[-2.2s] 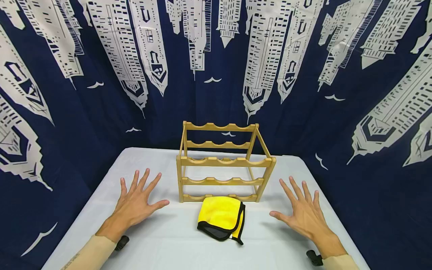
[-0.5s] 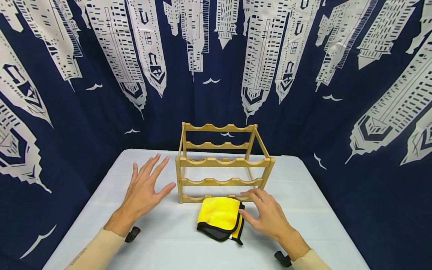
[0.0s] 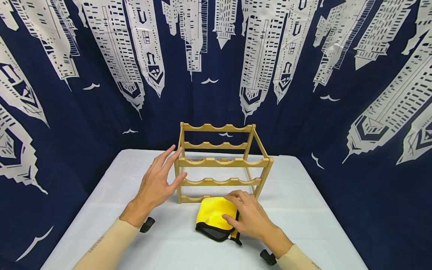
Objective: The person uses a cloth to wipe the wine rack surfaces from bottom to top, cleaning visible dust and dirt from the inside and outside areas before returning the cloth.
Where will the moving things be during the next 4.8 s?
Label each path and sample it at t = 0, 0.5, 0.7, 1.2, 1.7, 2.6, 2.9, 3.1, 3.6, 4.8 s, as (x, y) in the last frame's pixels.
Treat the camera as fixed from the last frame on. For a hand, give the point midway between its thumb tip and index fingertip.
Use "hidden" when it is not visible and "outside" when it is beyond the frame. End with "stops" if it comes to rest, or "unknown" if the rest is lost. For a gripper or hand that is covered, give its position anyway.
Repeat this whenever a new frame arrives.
yellow cloth with black trim: (216, 218) (212, 219) (212, 220) (212, 220) (212, 220) (209, 208) (198, 203) (192, 201) (187, 201) (187, 201)
right hand: (228, 207) (216, 219) (216, 222) (216, 220) (216, 225) (213, 207) (204, 200) (197, 198) (190, 198) (192, 201)

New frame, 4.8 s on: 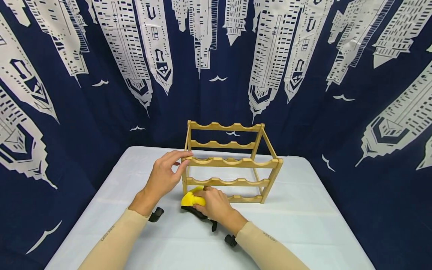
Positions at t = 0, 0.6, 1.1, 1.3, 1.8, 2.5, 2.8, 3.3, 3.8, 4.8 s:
yellow cloth with black trim: (194, 201) (209, 198) (219, 199) (222, 200) (239, 198) (250, 198) (246, 200) (215, 208) (191, 211) (217, 207)
right hand: (198, 201) (215, 199) (226, 200) (230, 200) (245, 198) (260, 200) (252, 201) (220, 207) (196, 209) (223, 203)

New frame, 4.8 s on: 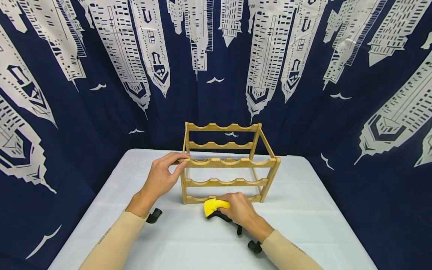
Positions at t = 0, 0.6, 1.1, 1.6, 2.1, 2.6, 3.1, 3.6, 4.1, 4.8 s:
yellow cloth with black trim: (216, 208) (240, 205) (260, 203) (280, 201) (288, 198) (291, 194) (293, 187) (291, 185) (287, 186) (277, 190)
left hand: (192, 160) (192, 161) (193, 161) (192, 161) (188, 158) (206, 160) (243, 160) (270, 164) (264, 168) (262, 168)
right hand: (222, 204) (246, 202) (267, 200) (287, 199) (293, 195) (296, 190) (298, 183) (297, 182) (294, 183) (284, 188)

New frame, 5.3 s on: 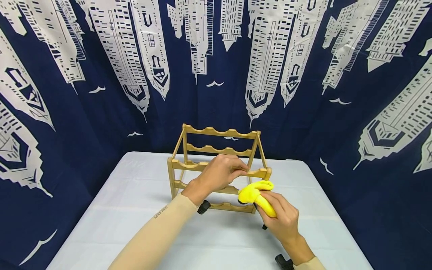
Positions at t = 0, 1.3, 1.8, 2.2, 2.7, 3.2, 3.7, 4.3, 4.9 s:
yellow cloth with black trim: (256, 196) (231, 191) (214, 187) (187, 186) (183, 187) (207, 188) (237, 190) (248, 192) (241, 196)
left hand: (252, 172) (186, 160) (180, 161) (179, 162) (179, 162) (180, 162) (179, 162) (180, 162) (181, 166)
right hand: (263, 197) (239, 192) (220, 188) (193, 186) (190, 189) (214, 190) (244, 194) (259, 195) (248, 196)

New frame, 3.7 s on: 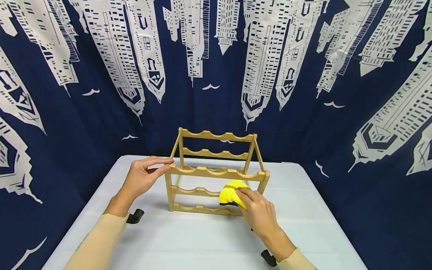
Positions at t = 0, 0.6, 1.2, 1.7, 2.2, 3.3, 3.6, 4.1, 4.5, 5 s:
yellow cloth with black trim: (233, 194) (245, 196) (237, 199) (205, 184) (174, 173) (216, 176) (223, 176) (249, 175) (260, 172) (287, 172)
left hand: (175, 165) (175, 165) (177, 170) (174, 170) (171, 169) (177, 173) (177, 173) (181, 172) (184, 173) (185, 174)
right hand: (241, 197) (256, 198) (245, 199) (213, 185) (185, 175) (224, 179) (232, 179) (260, 179) (272, 178) (295, 175)

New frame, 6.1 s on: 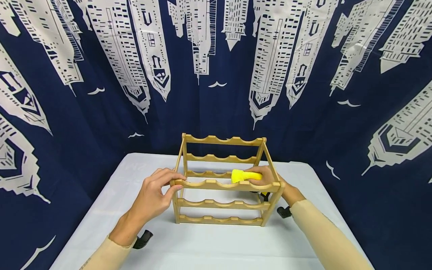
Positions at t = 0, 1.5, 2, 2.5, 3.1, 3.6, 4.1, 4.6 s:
yellow cloth with black trim: (245, 177) (215, 179) (227, 179) (232, 179) (212, 162) (227, 162) (239, 161) (221, 154)
right hand: (250, 178) (222, 177) (237, 179) (239, 177) (222, 163) (237, 163) (249, 162) (231, 155)

